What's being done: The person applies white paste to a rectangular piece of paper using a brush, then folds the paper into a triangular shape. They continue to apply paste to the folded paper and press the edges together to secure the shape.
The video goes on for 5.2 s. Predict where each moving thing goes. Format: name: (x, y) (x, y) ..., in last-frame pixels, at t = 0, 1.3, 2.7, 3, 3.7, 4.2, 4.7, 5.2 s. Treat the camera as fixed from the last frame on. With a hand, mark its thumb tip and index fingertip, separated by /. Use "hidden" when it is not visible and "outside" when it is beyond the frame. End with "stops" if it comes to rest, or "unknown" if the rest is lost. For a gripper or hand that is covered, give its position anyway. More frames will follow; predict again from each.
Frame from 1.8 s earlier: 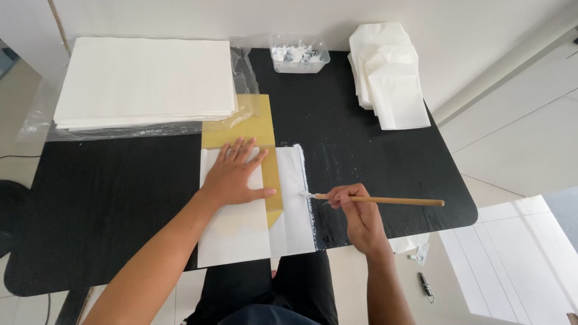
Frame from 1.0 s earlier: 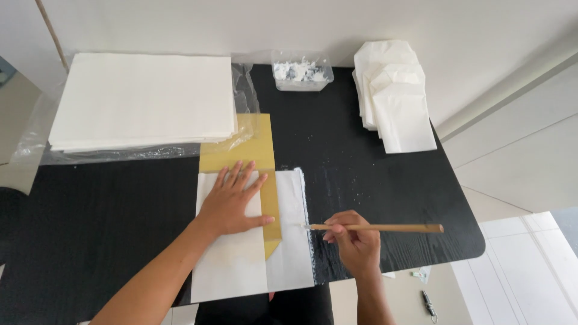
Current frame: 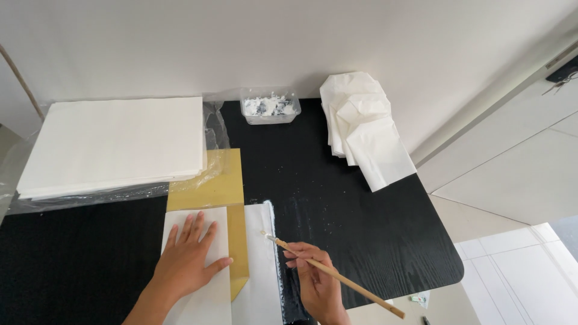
wooden paste brush: (334, 274) (321, 254) (313, 262) (319, 266) (315, 237) (323, 255) (359, 296) outside
left hand: (233, 260)/(216, 223) (224, 276)/(245, 210) (220, 275)/(249, 220) stops
right hand: (301, 259)/(296, 255) (289, 262)/(289, 259) (284, 266)/(279, 266) (289, 283)/(286, 284) (287, 255)/(282, 253) (290, 263)/(285, 262) (309, 307)/(309, 300) (289, 317)/(289, 308)

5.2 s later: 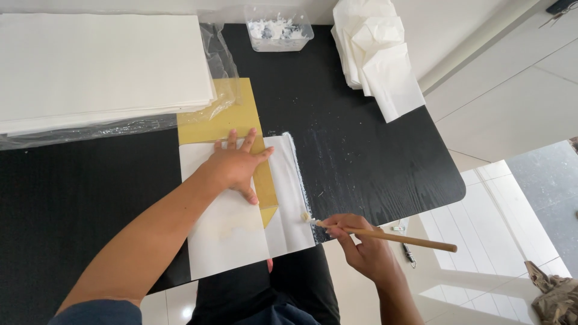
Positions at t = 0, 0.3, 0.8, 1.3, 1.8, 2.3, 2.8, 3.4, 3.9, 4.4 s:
wooden paste brush: (381, 236) (390, 230) (384, 236) (380, 224) (414, 232) (374, 220) (402, 232) (375, 220) (363, 219) (404, 225)
right hand: (333, 233)/(331, 225) (343, 239)/(339, 244) (337, 242)/(332, 241) (334, 224)/(334, 220) (357, 226)/(358, 225) (337, 227)/(335, 231) (350, 222)/(349, 222) (336, 230)/(333, 233) (334, 237)/(332, 243) (352, 226)/(348, 227)

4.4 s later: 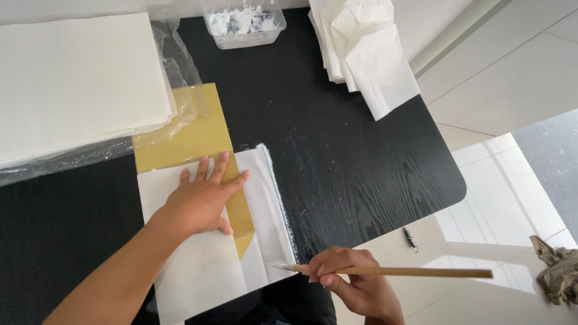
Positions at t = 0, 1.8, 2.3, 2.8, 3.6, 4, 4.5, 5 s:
wooden paste brush: (384, 271) (349, 24) outside outside outside outside outside (397, 43)
right hand: (324, 274)/(321, 274) (292, 25)/(296, 18) (247, 11)/(249, 7) (241, 6)/(241, 4) outside (247, 1)/(250, 1) outside (324, 79)/(329, 79)

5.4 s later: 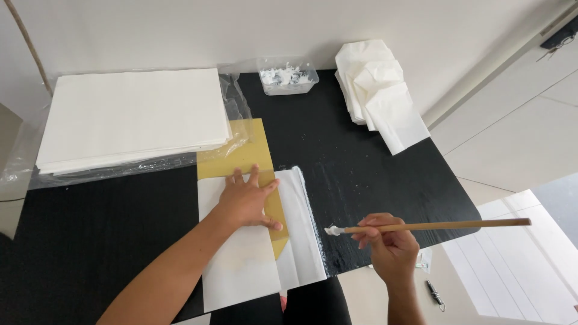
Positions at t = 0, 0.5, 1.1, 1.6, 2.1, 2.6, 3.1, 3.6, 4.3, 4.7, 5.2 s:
wooden paste brush: (427, 227) (433, 261) (403, 281) (412, 275) (404, 274) (396, 247) (413, 245) (402, 250) (407, 249) (391, 259) (414, 252)
left hand: (284, 230)/(279, 181) (267, 226)/(264, 181) (281, 225)/(274, 180) (281, 228)/(281, 180) stops
right hand: (368, 227)/(367, 226) (374, 239)/(372, 237) (356, 260)/(351, 257) (362, 256)/(357, 252) (351, 263)/(349, 267) (350, 248)/(346, 252) (358, 245)/(355, 250) (360, 264)/(356, 275) (364, 265)/(359, 272) (338, 248)/(336, 247) (354, 251)/(348, 247)

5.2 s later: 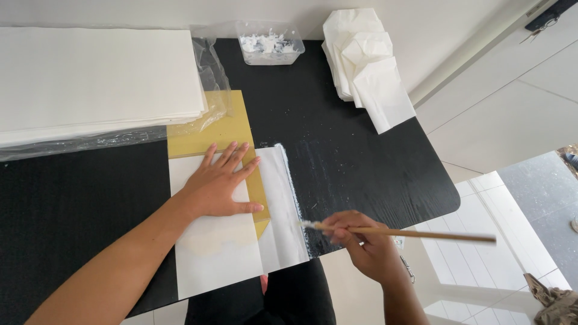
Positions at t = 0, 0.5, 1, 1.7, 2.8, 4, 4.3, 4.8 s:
wooden paste brush: (398, 232) (370, 207) (359, 202) (319, 142) (329, 78) (323, 54) stops
left hand: (262, 208)/(260, 160) (264, 210)/(259, 164) (266, 210)/(259, 163) (266, 207)/(258, 164) (268, 210)/(268, 153) (261, 224)/(265, 158) (267, 206)/(267, 149) (266, 211)/(253, 153)
right hand: (336, 231)/(330, 227) (321, 213)/(319, 215) (330, 231)/(326, 235) (299, 165)/(300, 169) (300, 101)/(298, 108) (302, 52)/(315, 46) (306, 83)/(313, 86) (262, 170)/(261, 141)

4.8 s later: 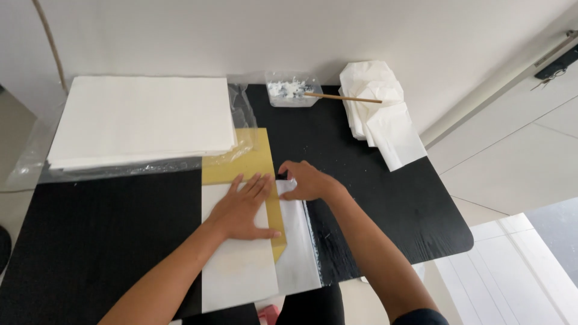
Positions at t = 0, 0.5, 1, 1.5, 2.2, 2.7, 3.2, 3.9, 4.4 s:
left hand: (282, 238)/(273, 184) (266, 228)/(251, 187) (257, 267)/(232, 228) (261, 253)/(238, 211) (252, 247)/(239, 211) (253, 252)/(247, 201) (257, 253)/(249, 200) (273, 245)/(261, 201) (272, 246)/(261, 197)
right hand: (280, 200)/(280, 174) (280, 180)/(288, 174) (291, 220)/(306, 198) (286, 230)/(291, 205) (279, 233)/(284, 211) (299, 193)/(281, 193) (303, 198)/(274, 193) (288, 198)/(264, 194) (297, 234)/(276, 218)

